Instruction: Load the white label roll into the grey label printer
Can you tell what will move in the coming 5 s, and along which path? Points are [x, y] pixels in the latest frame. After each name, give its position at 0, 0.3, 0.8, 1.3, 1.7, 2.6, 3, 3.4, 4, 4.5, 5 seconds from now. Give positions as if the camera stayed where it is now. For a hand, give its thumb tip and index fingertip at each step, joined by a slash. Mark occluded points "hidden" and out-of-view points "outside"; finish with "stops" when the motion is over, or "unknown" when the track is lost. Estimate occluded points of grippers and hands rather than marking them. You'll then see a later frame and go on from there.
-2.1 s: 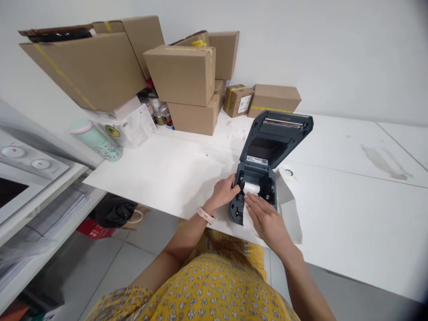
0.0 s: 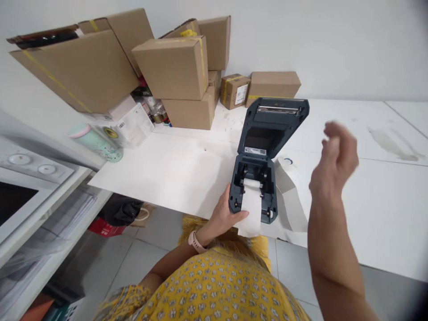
grey label printer with hinged lid: [255, 169] [257, 169] [256, 186] [257, 183] [257, 184] [256, 183] [259, 184] [260, 178] [257, 170] stops
small white label roll: [251, 185] [251, 185] [251, 185] [251, 185] [251, 185] [251, 185] [251, 185] [251, 185] [251, 185] [253, 185] [344, 181]
left hand: [249, 212]/[231, 182] [247, 216]/[228, 185] [239, 206]/[224, 184] [247, 196]/[229, 175] [237, 207]/[231, 202] [235, 212]/[233, 228] [231, 197]/[232, 182] [236, 177]/[231, 166] [243, 179]/[237, 160] [237, 181]/[230, 157] [237, 180]/[233, 158]
right hand: [330, 140]/[325, 122] [323, 101]/[295, 100] [272, 211]/[265, 200] [272, 209]/[266, 202] [272, 208]/[266, 202] [258, 197]/[257, 200] [280, 214]/[284, 194] [303, 168]/[330, 135] [290, 124]/[299, 105] [252, 184]/[241, 180] [337, 182]/[346, 172]

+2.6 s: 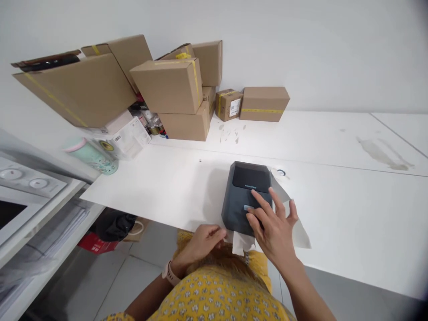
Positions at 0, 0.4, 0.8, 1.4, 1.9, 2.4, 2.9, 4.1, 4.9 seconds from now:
grey label printer with hinged lid: [247, 198] [250, 199] [250, 193] [248, 184] stops
small white label roll: [243, 243] [243, 243] [243, 243] [243, 243] [243, 200] [331, 198] [291, 203] stops
large white label roll: [280, 175] [280, 175] [280, 175] [280, 175] [280, 175] [280, 175] [280, 175] hidden [241, 188]
left hand: [227, 229]/[226, 245] [222, 213]/[223, 196] [228, 190]/[224, 179] [236, 192]/[230, 173] [230, 194]/[223, 170] stops
right hand: [249, 213]/[248, 216] [272, 231]/[275, 209] [288, 186]/[311, 153] [275, 141]/[282, 123] [246, 197]/[234, 193] [325, 197]/[334, 187] [291, 206]/[293, 192] unknown

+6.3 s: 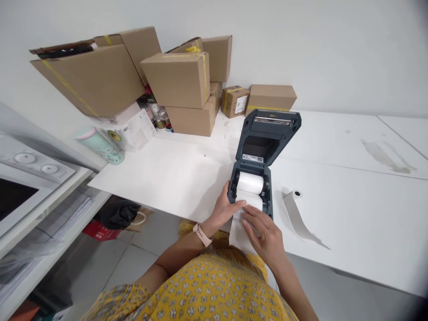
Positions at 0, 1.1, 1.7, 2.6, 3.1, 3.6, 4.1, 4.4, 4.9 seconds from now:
grey label printer with hinged lid: [252, 176] [254, 190] [253, 190] [253, 192] [252, 189] [252, 189] [254, 186] [253, 179] [253, 175]
large white label roll: [251, 183] [245, 232] [245, 232] [246, 243] [244, 238] [251, 184] stops
left hand: [247, 200]/[232, 179] [243, 223]/[221, 187] [240, 202]/[225, 182] [249, 240]/[246, 241] [243, 231]/[233, 239] [230, 208]/[228, 188] [227, 195]/[231, 179] [233, 178]/[231, 166] [234, 185]/[235, 171]
right hand: [247, 223]/[239, 215] [269, 222]/[265, 207] [268, 230]/[258, 212] [276, 223]/[259, 211] [259, 207]/[251, 200] [256, 211]/[250, 201] [277, 206]/[278, 178] [319, 134]/[292, 115] [302, 93]/[289, 94]

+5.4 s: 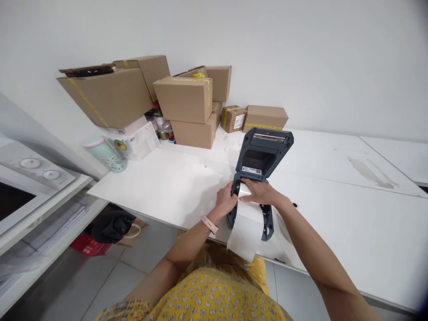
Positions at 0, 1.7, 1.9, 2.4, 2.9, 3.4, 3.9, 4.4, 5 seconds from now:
small white label roll: [294, 206] hidden [253, 196] [255, 202] [246, 196] [247, 199] stops
large white label roll: [249, 192] [280, 187] stops
left hand: [233, 195]/[236, 181] [234, 195]/[235, 180] [234, 195]/[235, 180] [234, 195]/[235, 180] [235, 195]/[235, 180] [237, 195]/[236, 180] [240, 195]/[236, 180] [244, 206]/[233, 187] [245, 227]/[230, 199]

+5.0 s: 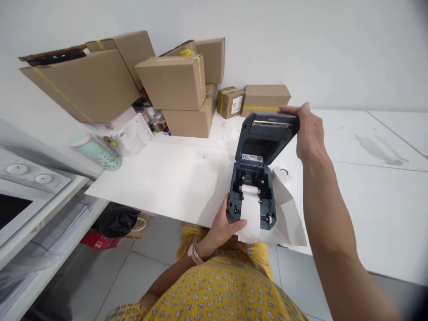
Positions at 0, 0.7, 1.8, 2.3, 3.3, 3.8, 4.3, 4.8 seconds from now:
grey label printer with hinged lid: [253, 175] [254, 189] [254, 189] [254, 189] [254, 187] [253, 177] stops
small white label roll: [249, 190] [249, 190] [251, 232] [250, 232] [249, 190] [249, 190] [249, 188] [252, 191]
left hand: [247, 219]/[230, 190] [241, 207]/[223, 186] [263, 229]/[266, 247] [256, 240]/[250, 249] [227, 178]/[232, 166] [242, 185]/[231, 169] [238, 185]/[228, 165] [235, 183]/[228, 166]
right hand: [310, 102]/[280, 111] [272, 221]/[264, 204] [267, 217]/[256, 199] [260, 207]/[255, 201] [290, 185]/[293, 153] [288, 99]/[289, 93] [249, 181]/[246, 183] [250, 188]/[242, 179]

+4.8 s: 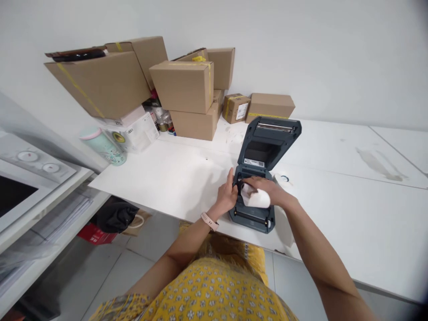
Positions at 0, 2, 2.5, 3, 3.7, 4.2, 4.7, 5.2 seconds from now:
grey label printer with hinged lid: [255, 180] [255, 180] [255, 180] [254, 179] [254, 178] [256, 188] [255, 193] [254, 193]
small white label roll: [253, 194] [278, 204] stops
large white label roll: [283, 181] [271, 178] [249, 185] [250, 183] [252, 185] stops
left hand: [236, 186]/[231, 169] [236, 186]/[233, 169] [237, 185]/[233, 169] [237, 185]/[235, 171] [245, 208]/[232, 187] [244, 221]/[226, 191] [242, 206]/[226, 188] [244, 217]/[229, 192]
right hand: [251, 191]/[243, 182] [270, 189]/[266, 173] [248, 194]/[247, 180] [244, 223]/[242, 203] [309, 166]/[308, 151] [297, 191]/[286, 172] [270, 228]/[267, 211] [270, 226]/[262, 213]

